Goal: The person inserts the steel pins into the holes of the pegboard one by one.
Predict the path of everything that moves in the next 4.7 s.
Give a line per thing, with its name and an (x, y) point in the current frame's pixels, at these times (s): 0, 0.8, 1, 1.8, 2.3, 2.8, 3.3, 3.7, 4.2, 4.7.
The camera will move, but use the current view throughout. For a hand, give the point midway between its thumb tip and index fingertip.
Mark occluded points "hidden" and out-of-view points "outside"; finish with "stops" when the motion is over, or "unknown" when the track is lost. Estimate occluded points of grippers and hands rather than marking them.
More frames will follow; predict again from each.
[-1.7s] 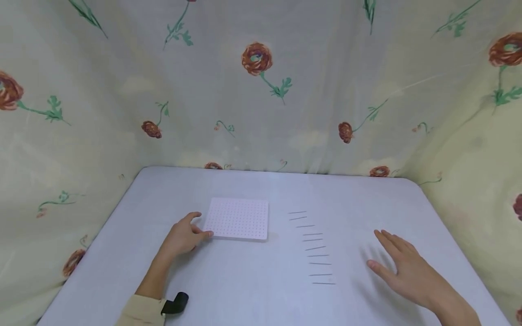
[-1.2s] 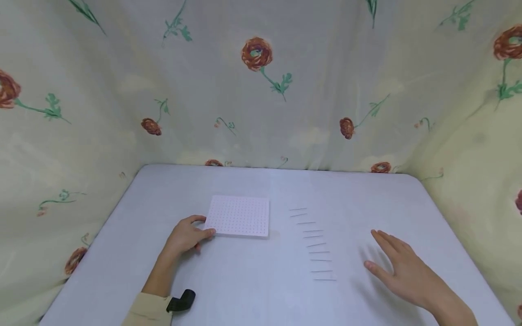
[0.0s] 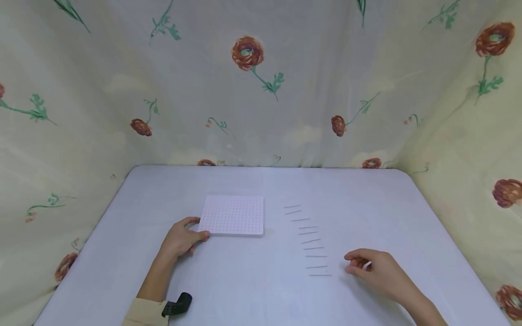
thin steel pin: (321, 275) (321, 275) (321, 275) (320, 276) (318, 274) (314, 267) (309, 250) (303, 245) (297, 236) (294, 218)
right hand: (345, 258) (336, 268) (334, 269) (332, 269) (334, 271) (330, 266) (322, 243) (315, 236) (308, 226) (300, 205)

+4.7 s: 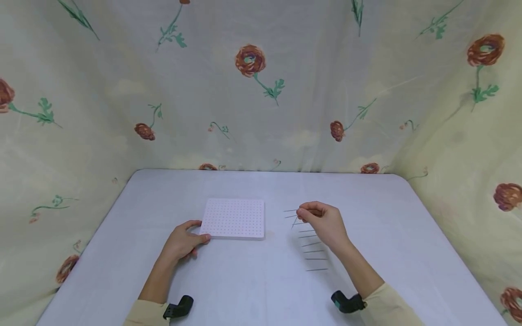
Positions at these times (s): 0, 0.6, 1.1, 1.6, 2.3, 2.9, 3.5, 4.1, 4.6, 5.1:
thin steel pin: (294, 220) (273, 205) (264, 198) stops
right hand: (301, 208) (278, 194) (270, 188) (267, 188) (267, 189) (266, 191) (274, 190) (321, 210) (339, 229) (337, 252)

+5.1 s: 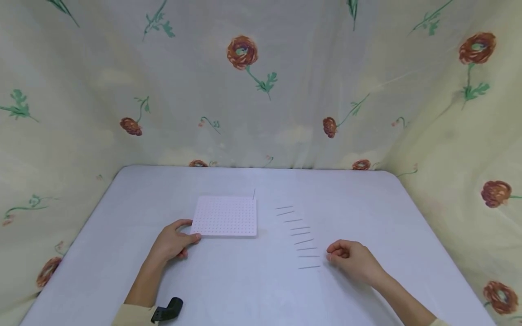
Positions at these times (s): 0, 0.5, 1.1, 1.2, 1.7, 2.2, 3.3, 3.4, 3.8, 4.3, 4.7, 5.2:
thin steel pin: (309, 267) (309, 267) (308, 267) (308, 267) (306, 264) (306, 263) (302, 228) (304, 221) (302, 208) (292, 205) (288, 202) (276, 198)
right hand: (330, 249) (325, 258) (320, 261) (320, 261) (320, 262) (320, 262) (313, 226) (313, 222) (312, 212) (302, 202) (295, 193) (281, 189)

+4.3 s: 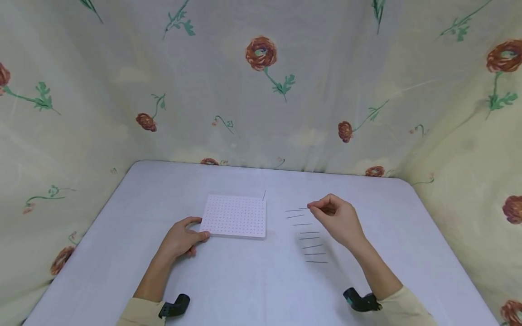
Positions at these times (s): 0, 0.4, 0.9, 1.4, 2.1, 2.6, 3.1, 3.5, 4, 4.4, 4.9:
thin steel pin: (303, 208) (299, 205) (288, 201) (275, 197) (264, 201) stops
right hand: (314, 206) (307, 196) (293, 192) (281, 190) (271, 192) (270, 193) (270, 192) (270, 194) (270, 195) (275, 195) (290, 197)

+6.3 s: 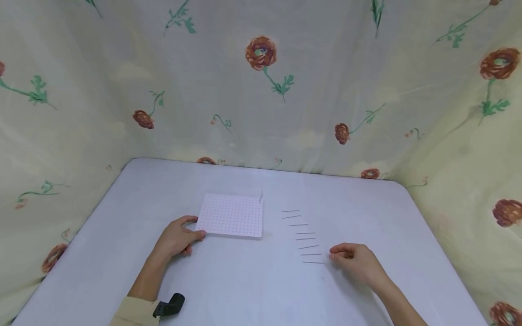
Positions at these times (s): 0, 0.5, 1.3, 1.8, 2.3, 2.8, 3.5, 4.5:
thin steel pin: (313, 263) (313, 263) (311, 264) (310, 260) (311, 247) (307, 233) (299, 213) (280, 206)
right hand: (331, 249) (328, 256) (324, 257) (325, 259) (324, 252) (319, 230) (307, 211) (287, 194)

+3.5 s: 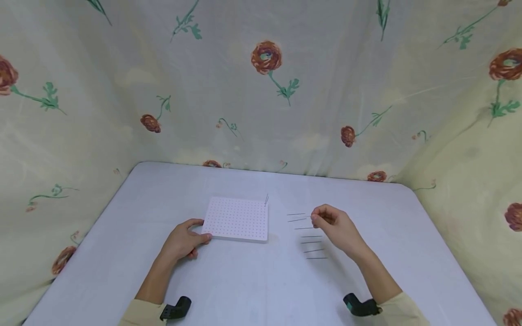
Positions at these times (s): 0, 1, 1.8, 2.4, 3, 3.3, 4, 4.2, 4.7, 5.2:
thin steel pin: (305, 216) (285, 209) (268, 205) stops
right hand: (313, 214) (293, 196) (275, 197) (274, 197) (272, 200) (273, 200) (291, 203) (300, 208) (318, 218) (334, 237)

